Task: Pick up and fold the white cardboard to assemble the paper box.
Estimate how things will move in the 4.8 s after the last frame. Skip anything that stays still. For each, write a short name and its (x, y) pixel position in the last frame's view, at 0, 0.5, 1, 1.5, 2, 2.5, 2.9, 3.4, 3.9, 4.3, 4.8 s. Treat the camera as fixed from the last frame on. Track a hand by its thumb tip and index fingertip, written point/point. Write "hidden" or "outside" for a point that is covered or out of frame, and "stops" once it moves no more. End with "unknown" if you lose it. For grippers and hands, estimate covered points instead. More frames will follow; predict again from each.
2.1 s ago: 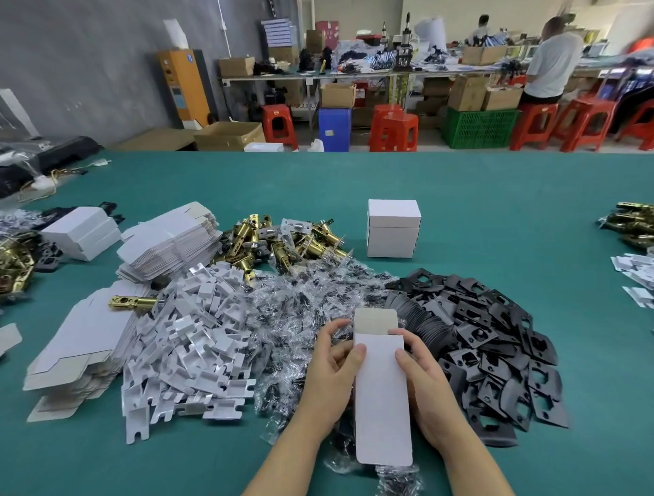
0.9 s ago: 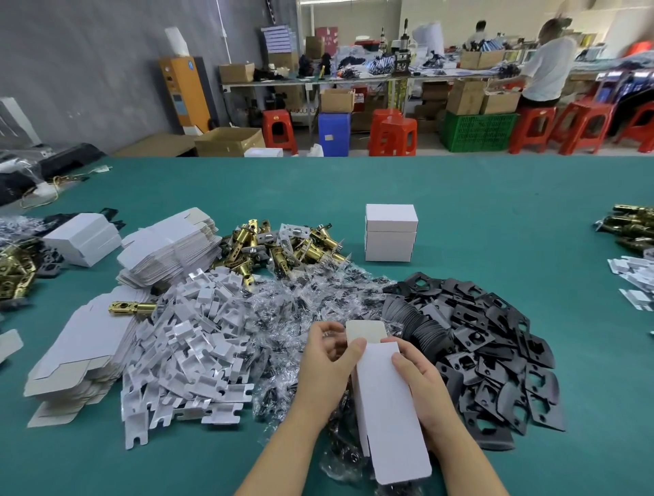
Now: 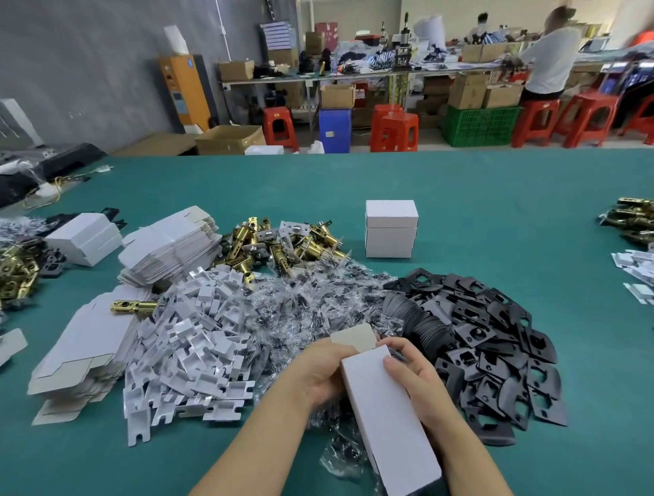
white cardboard box: (389, 414) (394, 413) (389, 404) (391, 411) (391, 419) (382, 387) (379, 385) (378, 389) stops
left hand: (364, 365)/(375, 347) (385, 338)/(392, 336) (380, 351)/(385, 331) (373, 337)/(376, 342) (377, 345)/(387, 349) (357, 317)/(366, 326) (363, 314)/(373, 317) (357, 318)/(366, 315) (359, 317)/(365, 315) (359, 317)/(367, 318) (361, 321)/(364, 325)
right hand: (376, 359)/(376, 350) (387, 357)/(382, 343) (389, 352)/(384, 338) (386, 353)/(379, 340) (384, 353)/(376, 350) (384, 353)/(369, 337) (381, 354)/(371, 329) (379, 360)/(368, 336) (379, 361)/(369, 335) (378, 361)/(369, 337) (370, 365)/(367, 337)

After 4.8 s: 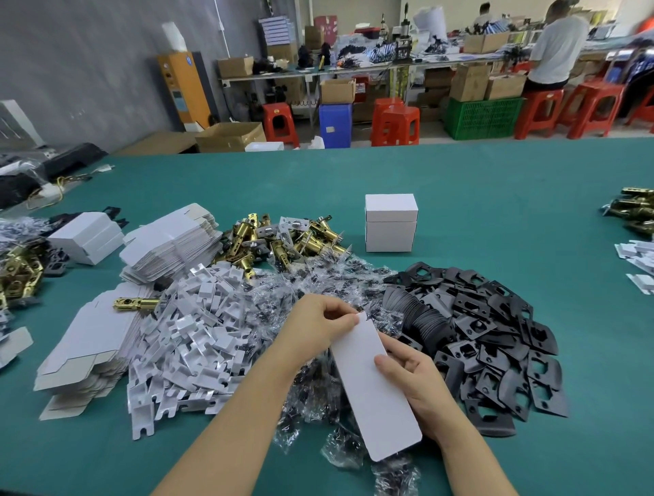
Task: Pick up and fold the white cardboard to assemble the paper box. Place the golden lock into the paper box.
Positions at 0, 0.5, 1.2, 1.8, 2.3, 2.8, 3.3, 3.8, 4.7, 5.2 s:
white cardboard box: (375, 387) (375, 389) (382, 377) (382, 383) (385, 384) (390, 377) (391, 367) (364, 323) (365, 327) (361, 329)
left hand: (360, 315)/(363, 318) (364, 312)/(354, 326) (367, 321)/(370, 302) (369, 324)/(382, 302) (371, 323)/(387, 303) (368, 311)/(384, 303) (347, 346)/(371, 311) (354, 345)/(353, 334) (292, 270)/(297, 273) (269, 270)/(295, 254)
right hand: (369, 358)/(367, 331) (374, 361)/(367, 333) (384, 346)/(374, 327) (381, 351)/(369, 330) (381, 348)/(372, 329) (383, 342)/(376, 330) (392, 334)/(378, 340) (380, 349)/(382, 319) (373, 352)/(374, 341) (368, 351)/(371, 339)

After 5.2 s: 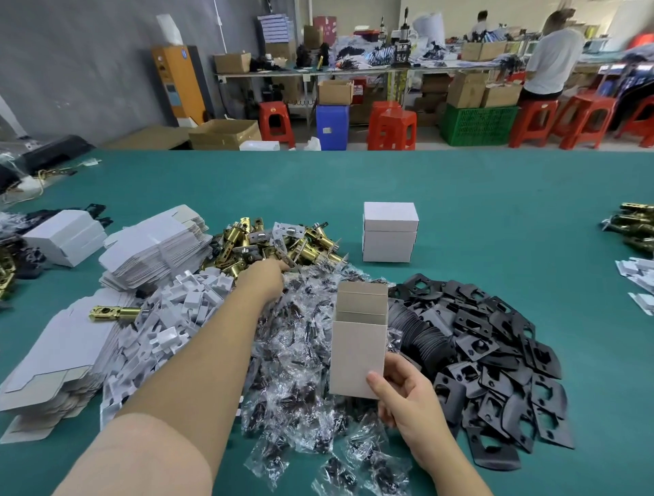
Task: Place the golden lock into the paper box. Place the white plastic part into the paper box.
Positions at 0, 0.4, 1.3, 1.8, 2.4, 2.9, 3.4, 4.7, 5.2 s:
golden lock latch: (273, 254) (281, 254) (298, 242) (351, 288) (347, 310) (364, 330) hidden hidden hidden
left hand: (261, 279)/(289, 263) (270, 274)/(284, 263) (265, 212)/(276, 219) (314, 261)/(328, 252) (331, 275)/(343, 275) (354, 315)/(363, 311) (341, 319)/(348, 323) (210, 319)/(214, 304) (171, 343)/(175, 316)

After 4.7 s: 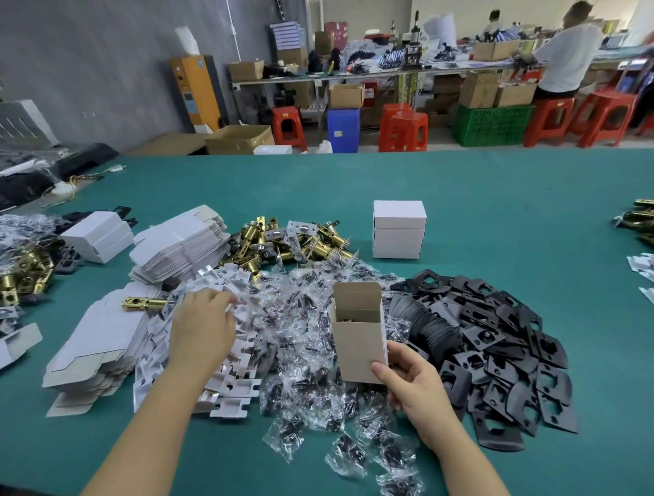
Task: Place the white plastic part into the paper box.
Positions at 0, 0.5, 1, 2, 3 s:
white plastic part: hidden hidden hidden (339, 307) (361, 316)
left hand: (230, 308)/(234, 295) (194, 331)/(197, 307) (210, 313)/(210, 290) (341, 310)/(347, 295) (355, 303)/(356, 305)

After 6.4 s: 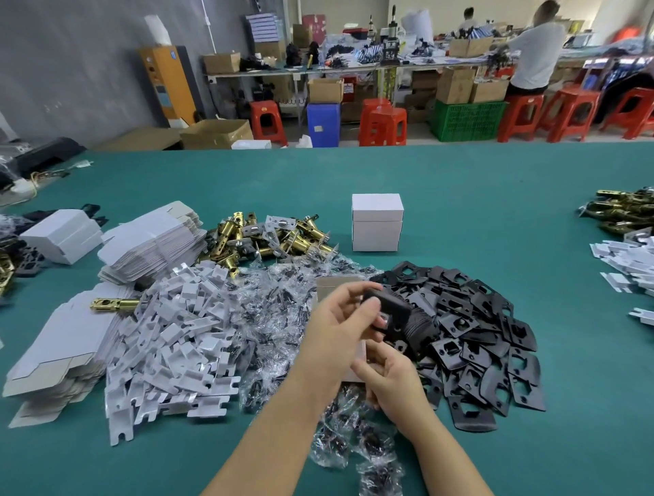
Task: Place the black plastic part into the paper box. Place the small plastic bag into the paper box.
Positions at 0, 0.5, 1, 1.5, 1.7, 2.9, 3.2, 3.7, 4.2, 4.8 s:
white cardboard box: (345, 332) (341, 336) (337, 338) (337, 340) (337, 340) (337, 336) (334, 339) (341, 343) (344, 343) (345, 345)
black plastic plate: (388, 310) (310, 293) (314, 285) (336, 306) (339, 312) hidden hidden hidden hidden hidden
left hand: (375, 308)/(383, 293) (310, 301)/(319, 287) (318, 291)/(315, 272) (323, 296)/(338, 291) (335, 297)/(339, 302) (308, 290)/(313, 273) (308, 292)/(316, 292) (319, 297)/(331, 306) (318, 307)/(339, 303) (332, 321)/(340, 306)
right hand: (351, 363)/(350, 353) (350, 361)/(350, 342) (347, 360)/(346, 339) (348, 362)/(346, 340) (347, 362)/(346, 338) (349, 362)/(347, 336) (348, 361)/(350, 329) (360, 351)/(368, 313) (361, 347)/(359, 322) (361, 351)/(360, 322)

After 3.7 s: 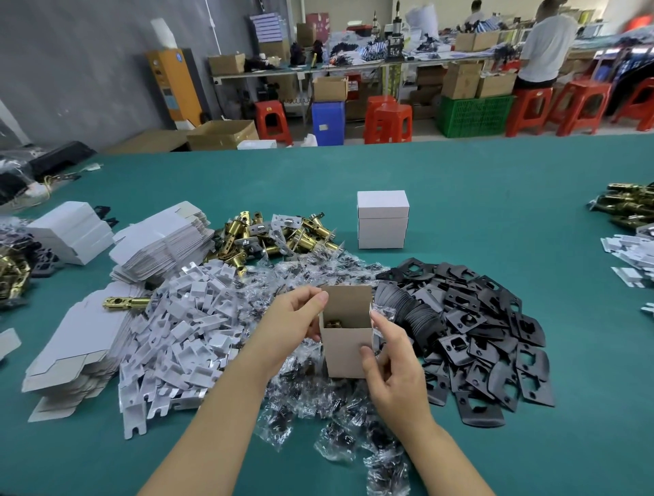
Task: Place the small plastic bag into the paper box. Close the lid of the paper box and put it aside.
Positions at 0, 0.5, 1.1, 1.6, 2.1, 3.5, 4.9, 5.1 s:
white cardboard box: (347, 339) (351, 339) (352, 341) (350, 342) (352, 345) (358, 348) stops
left hand: (325, 294)/(338, 302) (324, 304)/(345, 299) (338, 318)/(346, 302) (333, 313)/(344, 294) (333, 317)/(350, 304) (355, 333)/(353, 310) (358, 335)/(362, 301) (355, 342)/(359, 306)
right hand: (366, 347)/(374, 310) (367, 343)/(366, 319) (367, 347)/(366, 318) (367, 347)/(365, 317) (368, 352)/(368, 318) (369, 353)/(369, 316) (363, 345)/(358, 320) (364, 347)/(360, 320)

